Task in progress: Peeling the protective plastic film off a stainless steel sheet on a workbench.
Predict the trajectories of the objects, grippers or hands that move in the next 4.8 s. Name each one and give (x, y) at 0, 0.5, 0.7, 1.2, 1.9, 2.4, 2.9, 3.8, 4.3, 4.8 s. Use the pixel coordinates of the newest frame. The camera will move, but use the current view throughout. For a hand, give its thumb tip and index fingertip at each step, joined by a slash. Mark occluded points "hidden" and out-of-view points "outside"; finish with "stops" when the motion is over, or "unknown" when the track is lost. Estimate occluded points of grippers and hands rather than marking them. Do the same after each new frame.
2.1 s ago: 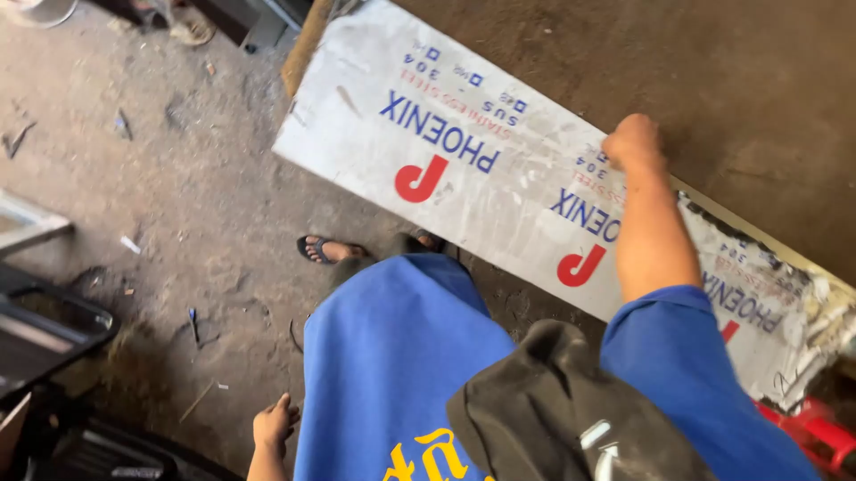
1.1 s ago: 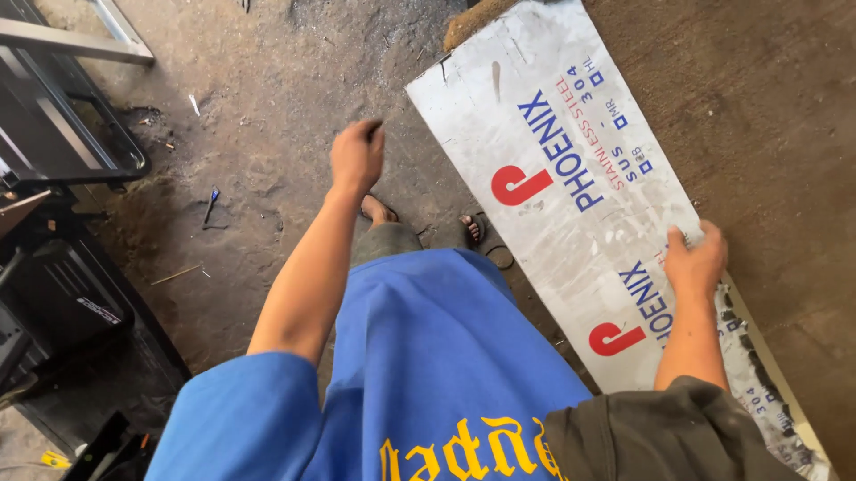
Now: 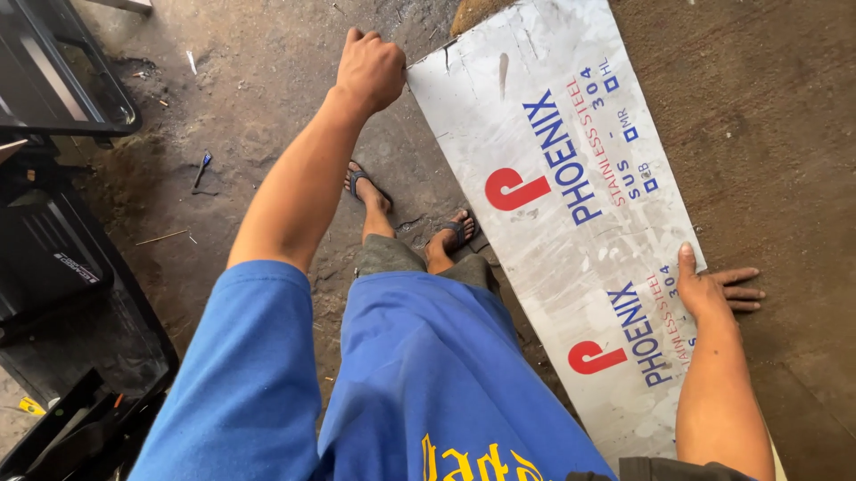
left hand: (390, 64)/(386, 81) (410, 75)/(399, 84) (414, 79)/(409, 90) (409, 66)/(408, 66) (402, 53)/(403, 79) (397, 73)/(394, 65) (403, 80)/(402, 76) (440, 56)/(444, 39) (431, 51)/(428, 51) (443, 55)/(422, 65)

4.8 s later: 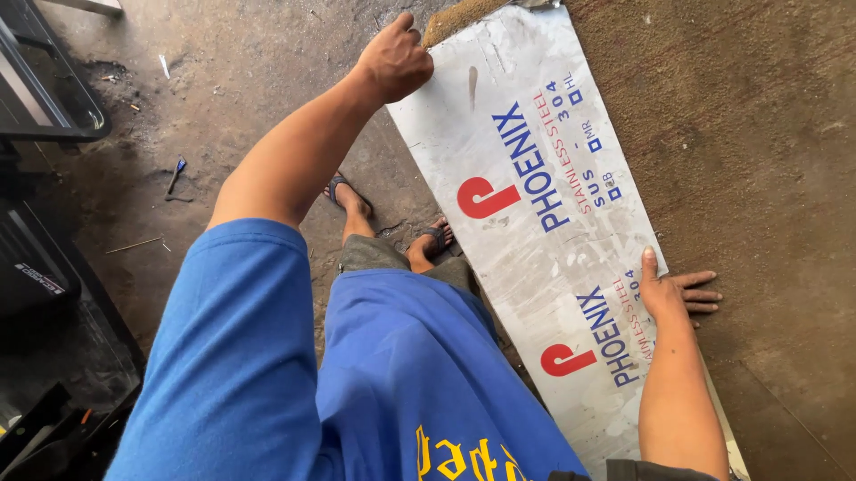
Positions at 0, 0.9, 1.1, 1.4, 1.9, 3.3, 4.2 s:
steel sheet with white printed protective film: (556, 259) (561, 250) (561, 236) (581, 205) (588, 176) (586, 189) (588, 172)
left hand: (418, 69)/(398, 78) (475, 16)/(481, 8) (510, 3)/outside outside outside outside outside
right hand: (650, 248)/(716, 276) (648, 243)/(718, 271) (646, 176)/(680, 169) (584, 55)/(594, 48) outside outside outside

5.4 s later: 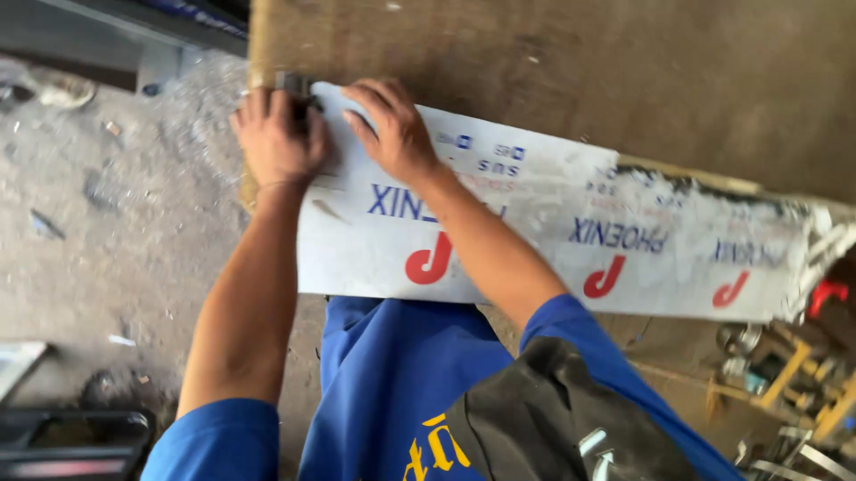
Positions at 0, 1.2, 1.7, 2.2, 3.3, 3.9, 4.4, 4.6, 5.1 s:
steel sheet with white printed protective film: (548, 220) (584, 235) (611, 233) (600, 225) (599, 224) (594, 220) (593, 220) (591, 221) (584, 220)
left hand: (314, 115)/(293, 108) (535, 161)/(519, 127) (538, 160)/(525, 130) (538, 159)/(530, 130) stops
right hand: (346, 112)/(344, 90) (604, 165)/(607, 165) (632, 173)/(651, 161) (616, 162)/(630, 154) (614, 157)/(620, 152) (594, 158)/(603, 145) (606, 150)/(611, 158) (608, 148)/(615, 165) (600, 157)/(601, 156)

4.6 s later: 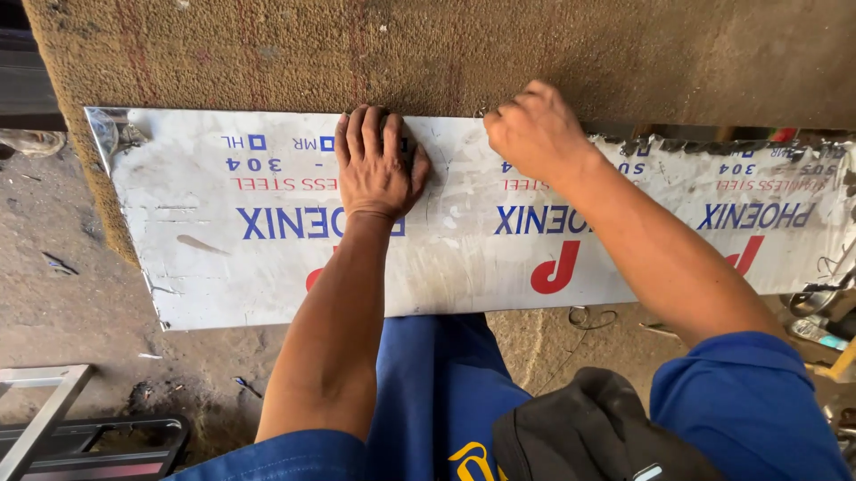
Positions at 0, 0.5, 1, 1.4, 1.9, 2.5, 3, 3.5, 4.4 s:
steel sheet with white printed protective film: (495, 216) (484, 217) (508, 220) (542, 233) (536, 236) (555, 234) (558, 234) (543, 230) (555, 222)
left hand: (422, 151)/(395, 116) (420, 148)/(395, 115) (423, 152)/(397, 114) (425, 148)/(395, 114) (427, 152)/(399, 119) (440, 151)/(437, 127) (513, 138)/(513, 119) (493, 135)/(494, 130) (492, 132)/(491, 136)
right hand: (509, 121)/(518, 142) (491, 137)/(496, 134) (498, 121)/(494, 117) (501, 120)/(501, 118) (499, 131)/(503, 128) (522, 132)/(517, 115) (610, 95)/(606, 76) (696, 23)/outside (691, 15)/outside

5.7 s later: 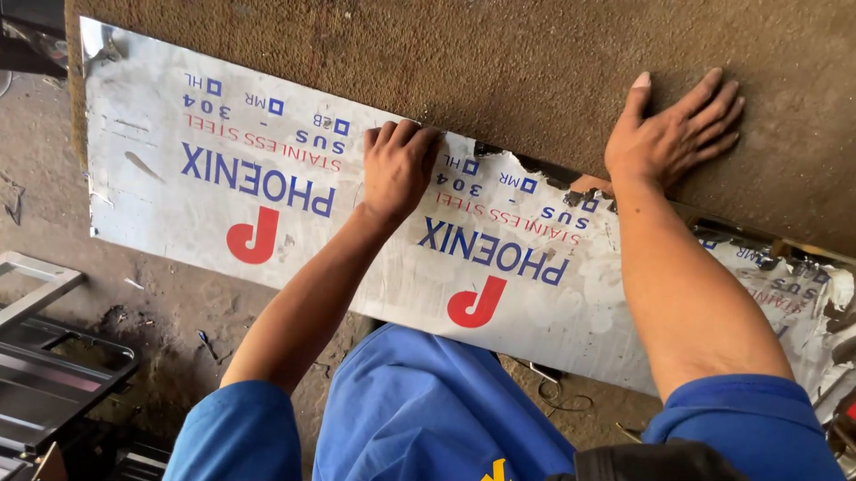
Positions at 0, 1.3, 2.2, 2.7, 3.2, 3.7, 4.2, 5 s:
left hand: (440, 139)/(437, 131) (441, 138)/(447, 139) (455, 145)/(460, 133) (468, 165)/(468, 145) (461, 151)/(464, 147) (506, 171)/(516, 137) (487, 184)/(511, 157) (499, 174)/(498, 167)

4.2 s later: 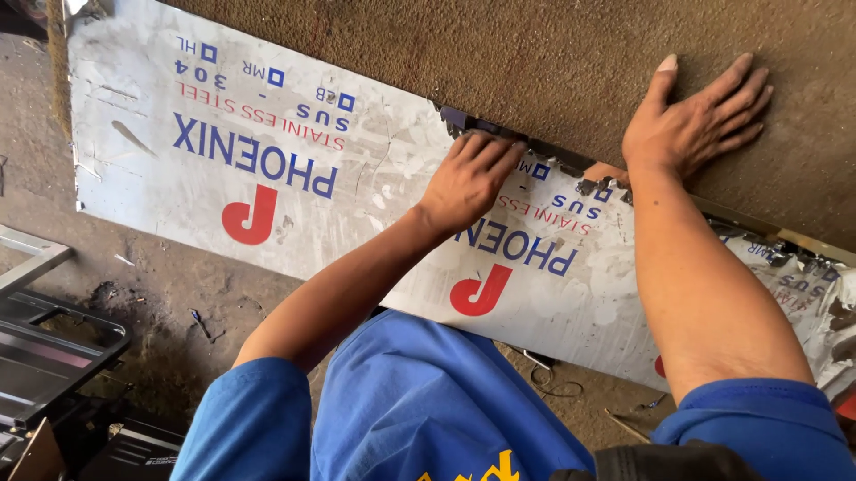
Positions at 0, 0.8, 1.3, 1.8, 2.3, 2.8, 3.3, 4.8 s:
left hand: (497, 170)/(524, 142) (511, 159)/(510, 152) (434, 119)/(444, 98) (436, 117)/(428, 109) (419, 117)/(426, 95) (430, 114)/(427, 101) (402, 126)/(404, 115) (421, 110)/(421, 103)

